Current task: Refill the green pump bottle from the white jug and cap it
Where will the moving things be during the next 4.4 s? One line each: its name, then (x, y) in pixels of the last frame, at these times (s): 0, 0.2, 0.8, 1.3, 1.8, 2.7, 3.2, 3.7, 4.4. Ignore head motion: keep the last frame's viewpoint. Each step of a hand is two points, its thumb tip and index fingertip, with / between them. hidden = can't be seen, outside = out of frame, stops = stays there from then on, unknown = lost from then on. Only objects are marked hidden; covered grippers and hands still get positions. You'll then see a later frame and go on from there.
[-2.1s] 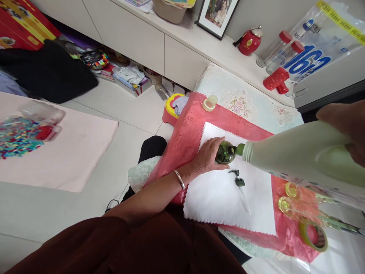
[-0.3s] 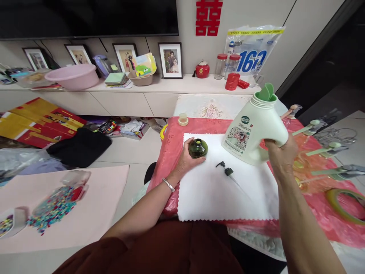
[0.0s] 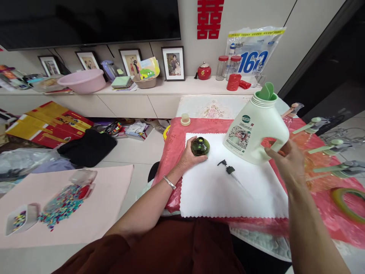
green glass bottle: (200, 147) (200, 146) (201, 154) (206, 162) stops
black pump head with tube: (229, 170) (229, 170) (229, 170) (229, 169) (255, 139) (210, 148) (209, 154) stops
left hand: (208, 157)/(197, 137) (208, 158)/(197, 138) (209, 167)/(195, 143) (214, 175)/(201, 150) (215, 177)/(201, 150) stops
right hand: (267, 147)/(271, 137) (266, 154)/(270, 140) (269, 162)/(278, 153) (228, 173)/(230, 173) (248, 145)/(251, 137) (207, 153)/(206, 145) (205, 157)/(207, 151) (210, 158)/(212, 140) (205, 157)/(215, 134)

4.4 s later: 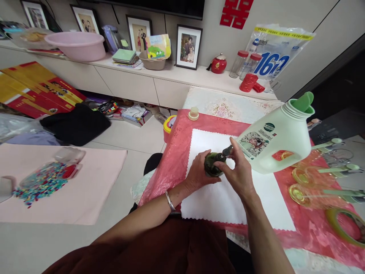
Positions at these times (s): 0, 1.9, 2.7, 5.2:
green glass bottle: (214, 164) (213, 165) (250, 172) (294, 202)
black pump head with tube: (223, 155) (223, 156) (274, 167) (327, 203)
left hand: (224, 183)/(210, 150) (223, 183)/(210, 151) (221, 182)/(211, 152) (290, 115)/(294, 92)
right hand: (218, 160)/(231, 138) (220, 162)/(236, 137) (257, 168)/(281, 154) (270, 226)/(288, 215)

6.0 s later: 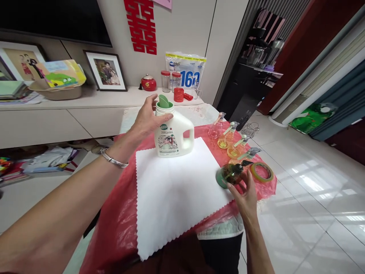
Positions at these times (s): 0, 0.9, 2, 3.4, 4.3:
left hand: (170, 116)/(159, 95) (158, 196)/(161, 185) (158, 200)/(162, 187) (162, 200)/(160, 186) (149, 193)/(151, 168)
right hand: (228, 182)/(246, 169) (189, 193)/(193, 182) (188, 193)/(194, 181) (179, 197)/(176, 191) (180, 184)/(177, 161)

